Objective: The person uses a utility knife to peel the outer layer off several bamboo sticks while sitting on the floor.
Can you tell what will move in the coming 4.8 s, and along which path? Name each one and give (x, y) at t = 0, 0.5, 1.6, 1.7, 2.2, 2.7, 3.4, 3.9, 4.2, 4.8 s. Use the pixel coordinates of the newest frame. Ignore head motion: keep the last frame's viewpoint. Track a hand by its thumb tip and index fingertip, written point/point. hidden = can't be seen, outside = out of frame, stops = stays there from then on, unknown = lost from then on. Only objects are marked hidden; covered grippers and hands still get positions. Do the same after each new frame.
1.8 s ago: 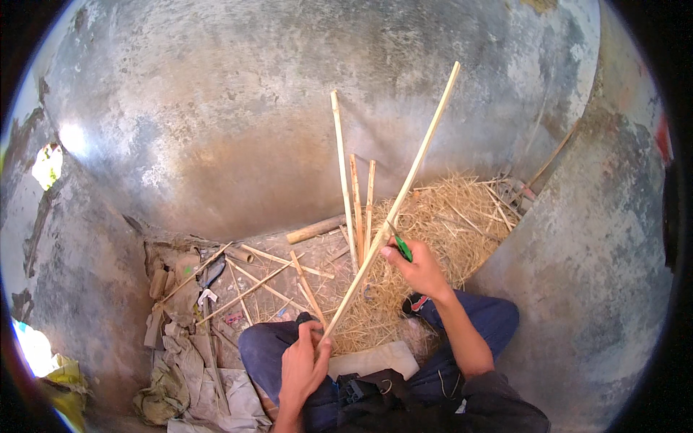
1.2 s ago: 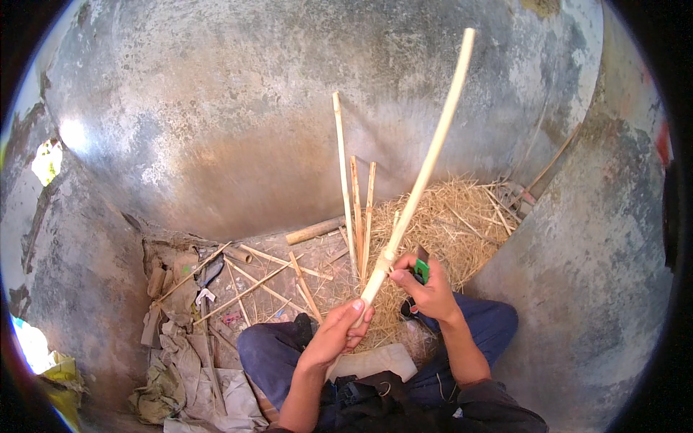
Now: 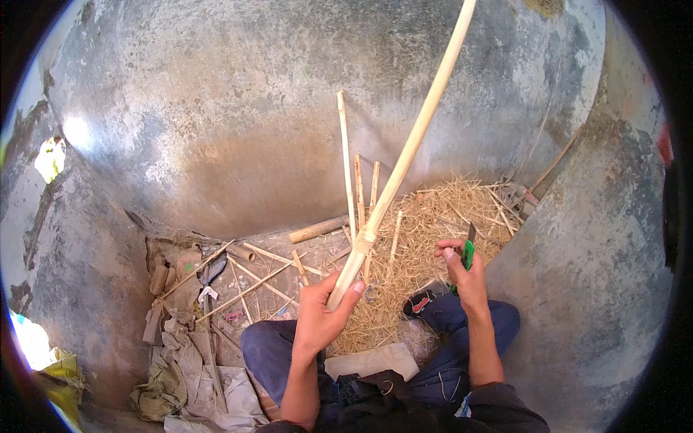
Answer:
long split bamboo stick with a middle knot: (366, 239) (393, 240) (387, 253) (390, 255) (391, 253) (388, 258) (394, 255) (394, 252) (394, 253) (387, 264)
green utility knife: (468, 252) (436, 274) (401, 288) (402, 290) (403, 289) (399, 287) (404, 289) (407, 285) (406, 284) (396, 288)
left hand: (362, 285)/(357, 286) (380, 283)/(371, 278) (357, 274)/(361, 283) (359, 276)/(362, 282) (367, 280)/(368, 288) (367, 284)/(367, 289) (366, 276)/(366, 287) (370, 282)/(372, 293) (369, 284)/(373, 292) (367, 287)/(370, 306)
right hand: (446, 251)/(440, 246) (390, 280)/(392, 267) (390, 292)/(391, 284) (391, 293)/(391, 284) (391, 291)/(395, 282) (391, 289)/(396, 284) (394, 292)/(394, 289) (398, 287)/(398, 282) (398, 287)/(401, 283) (387, 290)/(393, 283)

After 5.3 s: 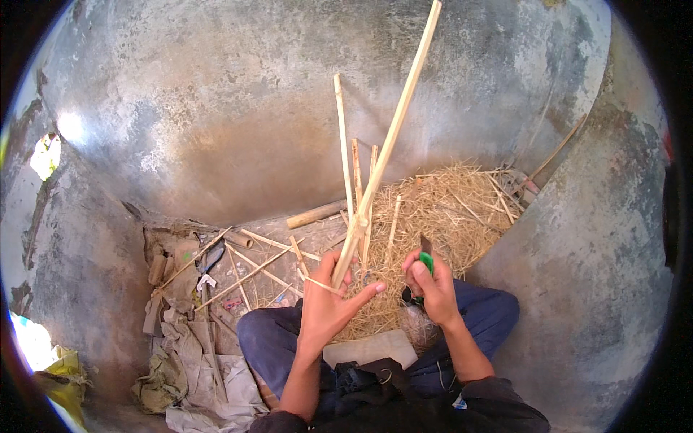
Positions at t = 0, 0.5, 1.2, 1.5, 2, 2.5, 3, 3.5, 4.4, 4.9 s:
long split bamboo stick with a middle knot: (358, 222) (395, 218) (430, 190) (435, 186) (407, 161) (426, 154) (414, 154) (412, 174) (392, 203) (422, 203)
green utility knife: (426, 261) (410, 231) (446, 203) (455, 198) (415, 241) (383, 284) (389, 276) (397, 270) (405, 229) (422, 241)
left hand: (380, 283)/(351, 267) (397, 299)/(364, 241) (324, 329)/(313, 276) (337, 321)/(321, 274) (339, 294)/(355, 314) (362, 302)/(360, 300) (363, 299)/(353, 303) (359, 307)/(356, 320) (352, 325)/(348, 336) (352, 335)/(321, 287)
right hand: (414, 262)/(404, 267) (385, 231)/(381, 216) (414, 196)/(415, 185) (423, 190)/(424, 180) (408, 249)/(409, 235) (375, 293)/(382, 276) (380, 282)/(387, 268) (387, 277)/(394, 265) (396, 233)/(403, 225) (396, 243)/(390, 229)

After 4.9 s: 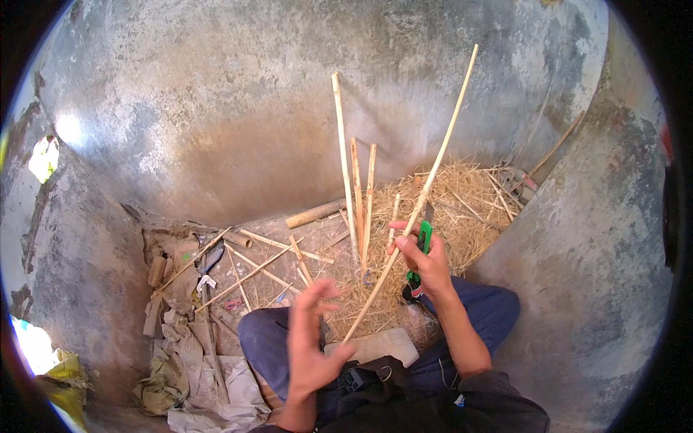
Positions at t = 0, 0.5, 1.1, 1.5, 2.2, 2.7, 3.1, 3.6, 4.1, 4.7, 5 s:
long split bamboo stick with a middle knot: (422, 200) (411, 201) (407, 165) (421, 163) (411, 173) (420, 237) (402, 200) (412, 184) (414, 195) (413, 166) (426, 156)
green utility knife: (423, 238) (421, 241) (418, 238) (393, 279) (390, 271) (473, 181) (425, 273) (439, 222) (429, 216) (428, 201) (441, 203)
left hand: (355, 333)/(324, 285) outside/(247, 409) (361, 301)/(373, 315) (366, 299)/(373, 310) (357, 303)/(359, 318) (358, 341)/(360, 351) (345, 316)/(363, 329) (356, 313)/(372, 314) (364, 328)/(367, 327) (380, 313)/(380, 316) (382, 294)/(382, 294)
right hand: (398, 240)/(391, 227) (395, 241)/(391, 230) (417, 241)/(407, 246) (385, 289)/(394, 273) (381, 281)/(390, 264) (466, 188)/(464, 188) (418, 282)/(421, 271) (419, 228)/(409, 212) (408, 220)/(399, 201) (404, 212)/(401, 175) (418, 204)/(422, 176)

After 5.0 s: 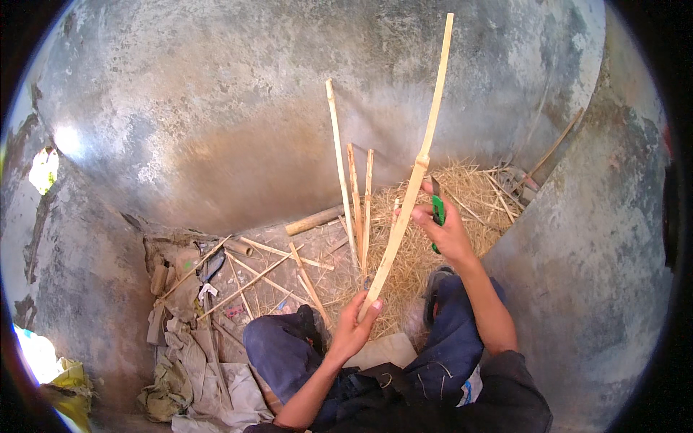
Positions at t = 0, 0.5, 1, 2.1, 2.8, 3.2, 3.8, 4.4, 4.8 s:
long split bamboo stick with a middle knot: (421, 161) (378, 131) (389, 127) (400, 156) (395, 145) (406, 186) (403, 189) (384, 181) (393, 178)
green utility knife: (437, 210) (382, 276) (377, 284) (419, 238) (375, 283) (426, 218) (413, 238) (389, 257) (370, 280)
left hand: (379, 302)/(380, 302) (378, 295)/(373, 288) (373, 290)/(363, 293) (362, 309)/(365, 329) (359, 300)/(353, 307) (361, 319)/(357, 331) (355, 324)/(361, 340) (348, 299)/(358, 320) (352, 301)/(350, 308)
right hand: (413, 211)/(417, 182) (377, 285)/(382, 273) (373, 292)/(376, 278) (411, 241)/(413, 236) (370, 291)/(376, 277) (412, 225)/(416, 223) (386, 250)/(386, 239) (383, 265)/(385, 254) (367, 289)/(372, 275)

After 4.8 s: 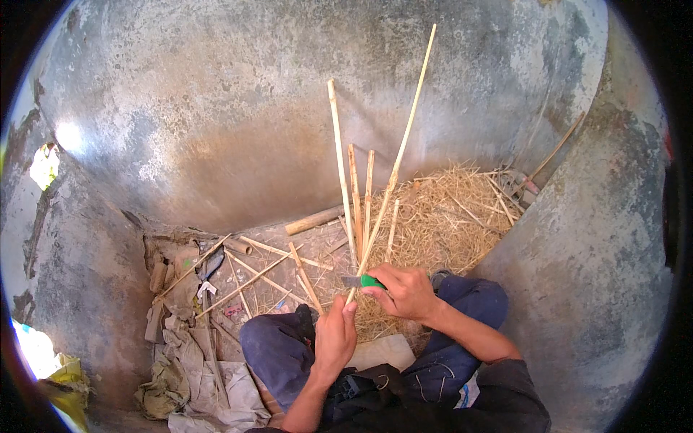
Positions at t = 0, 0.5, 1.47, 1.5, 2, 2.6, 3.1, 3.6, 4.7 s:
long split bamboo stick with a middle knot: (393, 180) (389, 202) (384, 191) (385, 189) (383, 200) (378, 201) (386, 212) (396, 203) (403, 213)
green utility knife: (369, 281) (399, 235) (370, 282) (368, 283) (403, 233) (378, 271) (403, 232) (413, 223) (429, 234)
left hand: (351, 301)/(349, 308) (346, 313)/(342, 321) (353, 313)/(347, 311) (352, 312)/(346, 311) (350, 319)/(348, 322) (352, 319)/(350, 322) (352, 322)/(351, 326) (363, 330)/(359, 331) (356, 335)/(349, 333)
right hand: (366, 290)/(371, 276) (388, 249)/(395, 240) (365, 290)/(370, 278) (365, 291)/(369, 278) (391, 246)/(398, 239) (373, 279)/(377, 270) (386, 253)/(393, 243) (405, 227)/(413, 221) (405, 234)/(416, 226)

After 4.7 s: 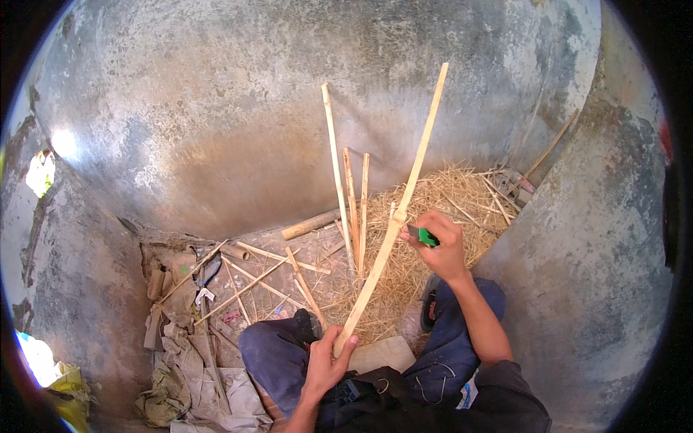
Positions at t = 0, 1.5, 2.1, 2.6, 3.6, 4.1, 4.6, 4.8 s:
long split bamboo stick with a middle knot: (400, 215) (401, 214) (379, 202) (389, 214) (389, 209) (365, 200) (374, 177) (380, 173)
green utility knife: (426, 236) (463, 215) (417, 282) (436, 234) (411, 238) (399, 255) (384, 266) (371, 278)
left hand: (356, 338)/(348, 336) (354, 333)/(348, 328) (342, 326)/(337, 323) (339, 327)/(332, 324) (348, 331)/(341, 328) (337, 324)/(352, 328) (339, 309)/(361, 320) (342, 306)/(362, 318)
right hand: (402, 236)/(413, 228) (445, 211)/(440, 216) (406, 299)/(404, 296) (413, 228)/(416, 207) (397, 241)/(393, 230) (383, 259)/(381, 243) (377, 275)/(378, 261) (368, 288)/(371, 272)

